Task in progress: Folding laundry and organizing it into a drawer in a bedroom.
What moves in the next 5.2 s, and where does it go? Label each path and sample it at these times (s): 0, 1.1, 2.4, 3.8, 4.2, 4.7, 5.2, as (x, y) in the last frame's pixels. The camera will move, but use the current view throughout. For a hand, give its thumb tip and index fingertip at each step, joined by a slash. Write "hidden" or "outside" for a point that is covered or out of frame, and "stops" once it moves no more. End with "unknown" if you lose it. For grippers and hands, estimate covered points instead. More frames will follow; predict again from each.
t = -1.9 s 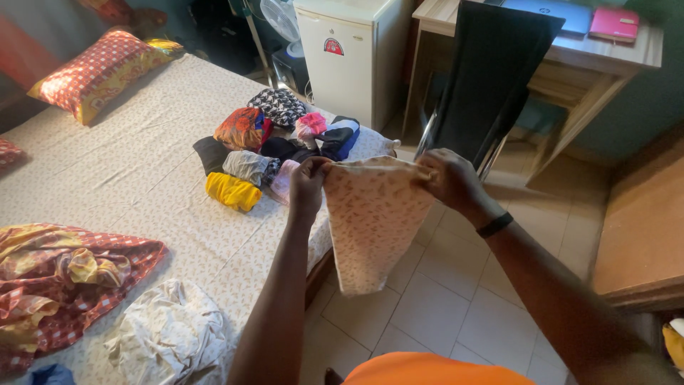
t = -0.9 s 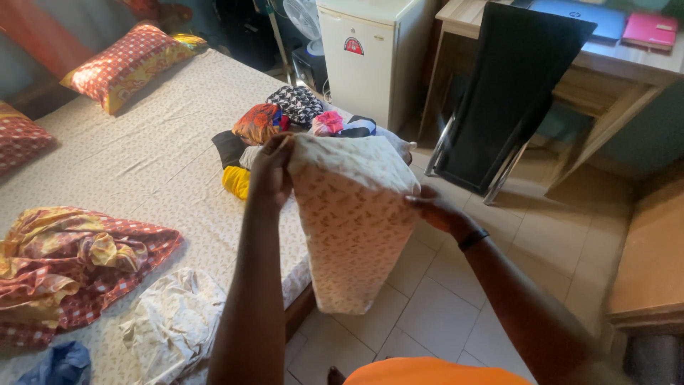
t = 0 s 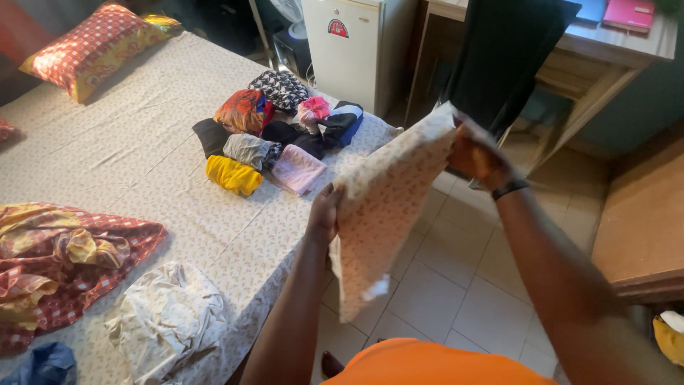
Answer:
cream leaf-print pillowcase: (387, 209) (372, 219) (371, 216) (352, 216) (348, 211) (339, 217) (371, 223)
left hand: (341, 185)/(348, 184) (315, 174)/(295, 165) (330, 200)/(310, 180) (284, 171)/(286, 174) (278, 171)/(278, 175) (312, 176)/(318, 176) (345, 178)/(349, 174)
right hand: (439, 143)/(428, 143) (417, 160)/(423, 139) (394, 164)/(393, 150) (454, 203)/(448, 199) (443, 222)/(438, 219) (434, 193)/(443, 181) (370, 169)/(382, 170)

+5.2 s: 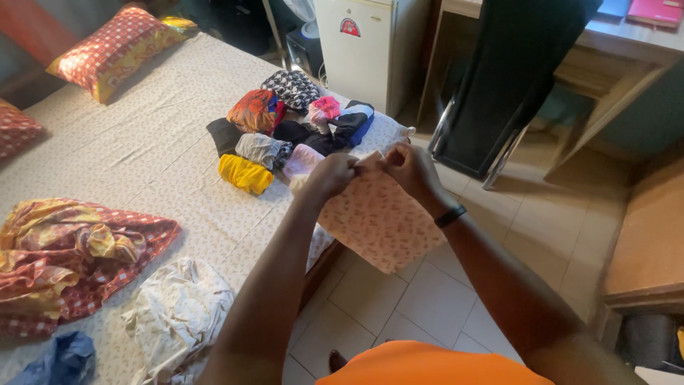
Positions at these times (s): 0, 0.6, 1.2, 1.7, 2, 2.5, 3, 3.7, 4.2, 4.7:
cream leaf-print pillowcase: (379, 217) (380, 194) (385, 202) (382, 192) (373, 194) (346, 204) (356, 169) (370, 233) (366, 202) (373, 199)
left hand: (354, 172)/(358, 168) (298, 185)/(319, 189) (339, 169)/(339, 162) (327, 166)/(327, 152) (321, 154)/(320, 146) (295, 140)/(295, 142) (269, 142)/(292, 129) (316, 195)/(332, 196) (316, 196)/(317, 176) (325, 201)/(308, 165)
right hand: (378, 163)/(390, 164) (413, 136)/(407, 134) (440, 149)/(441, 147) (441, 146)/(442, 138) (440, 143)/(449, 123) (391, 192)/(389, 181) (411, 132)/(401, 113) (398, 202)/(399, 194) (404, 172)/(398, 155) (408, 174)/(408, 160)

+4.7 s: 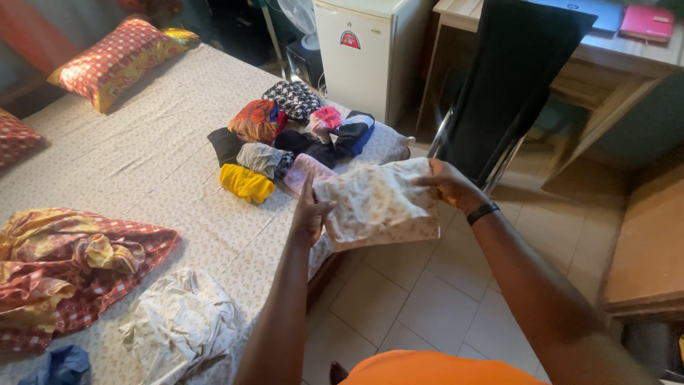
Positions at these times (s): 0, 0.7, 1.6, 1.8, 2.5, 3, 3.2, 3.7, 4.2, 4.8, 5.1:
cream leaf-print pillowcase: (379, 203) (369, 195) (327, 191) (335, 200) (352, 198) (366, 198) (371, 199) (419, 220) (513, 258) (648, 326) (629, 340)
left hand: (333, 205)/(315, 170) (309, 190)/(310, 179) (309, 168)/(306, 163) (312, 181)/(315, 172) (295, 163)/(298, 158) (304, 190)/(318, 186) (315, 194)/(330, 187) (364, 174)/(384, 191) (464, 197)/(472, 190) (572, 277)/(588, 266) (605, 286)/(615, 283)
right hand: (414, 178)/(413, 165) (412, 176)/(417, 163) (398, 208)/(401, 208) (400, 187)/(406, 178) (426, 169)/(415, 160) (400, 179)/(395, 166) (405, 181)/(403, 171) (466, 227)/(467, 211) (611, 268)/(600, 258) outside outside

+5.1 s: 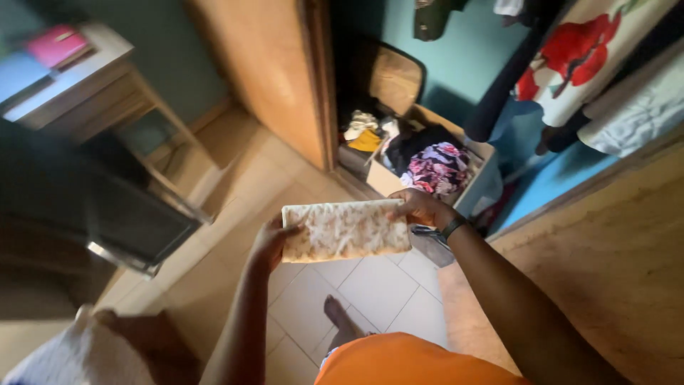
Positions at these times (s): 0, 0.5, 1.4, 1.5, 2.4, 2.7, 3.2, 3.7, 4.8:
cream leaf-print pillowcase: (346, 229) (366, 187) (383, 140) (378, 142) (388, 162) (379, 164) (369, 142) (367, 157) (379, 157)
white pastel floral cloth: hidden hidden hidden hidden (463, 133) (460, 131) (442, 121) (426, 160) (455, 151)
left hand: (303, 225)/(303, 213) (351, 161)/(350, 144) (373, 155)/(371, 148) (367, 156)/(365, 150) (375, 175)/(374, 171) (366, 177)/(363, 170) (358, 156)/(355, 148) (356, 170)/(352, 163) (368, 172)/(366, 166)
right hand: (388, 215)/(382, 208) (375, 193)/(386, 190) (434, 163)/(444, 165) (444, 174)/(446, 176) (434, 163)/(427, 148) (449, 160)/(446, 152) (471, 142)/(475, 143) (440, 176)/(437, 183) (458, 167)/(477, 153)

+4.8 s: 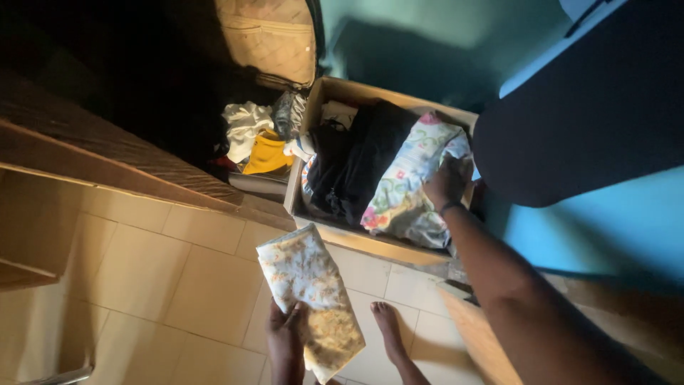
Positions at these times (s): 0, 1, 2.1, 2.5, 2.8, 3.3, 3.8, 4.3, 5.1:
cream leaf-print pillowcase: (311, 299) (313, 290) (288, 230) (327, 211) (350, 173) (332, 156) (331, 164) stops
pink and black floral garment: hidden (274, 295) (246, 231) (271, 215) (273, 209) (256, 262) (301, 268) outside outside
white pastel floral cloth: (419, 180) (433, 187) stops
black garment: (360, 160) (374, 148) (392, 147) (381, 164) stops
left hand: (301, 307)/(292, 288) (303, 299)/(286, 277) (280, 240)/(267, 221) (308, 210)/(309, 198) (288, 208)/(289, 202) (247, 262)/(248, 255) (270, 306)/(254, 274) (175, 384)/(184, 350) outside
right hand: (422, 182)/(443, 153) (336, 177)/(357, 138) (328, 163)/(328, 156) (357, 192)/(343, 189) (362, 178)/(364, 176) (319, 198)/(319, 166) (326, 233)/(313, 226) outside/(235, 363) outside

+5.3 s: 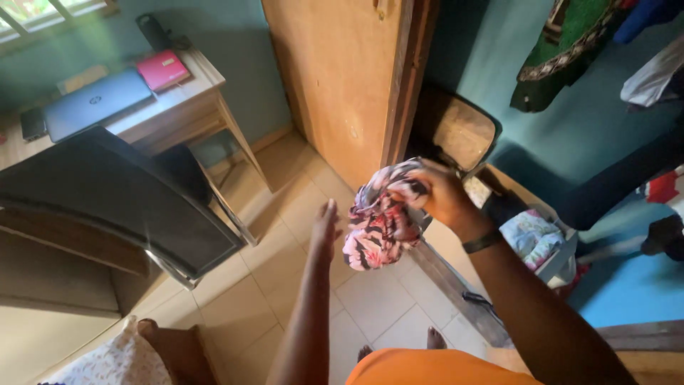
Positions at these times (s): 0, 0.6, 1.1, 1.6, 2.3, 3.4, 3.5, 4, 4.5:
pink and black floral garment: (385, 216) (354, 211) (365, 224) (374, 224) (379, 184) (400, 213) (395, 214) (386, 227) (386, 213)
left hand: (335, 203)/(336, 202) (325, 178)/(337, 165) (334, 196)/(326, 181) (339, 165)/(345, 162) (315, 203)/(317, 196) (303, 183)/(312, 174) (314, 170)/(318, 164) (396, 212)/(389, 198) (328, 198)/(336, 189)
right hand: (416, 170)/(407, 170) (409, 186)/(404, 192) (376, 190)/(368, 186) (425, 196)/(425, 194) (453, 159)/(453, 154) (485, 178)/(475, 176) (460, 166)/(464, 164) (394, 200)/(401, 198) (472, 160)/(465, 149)

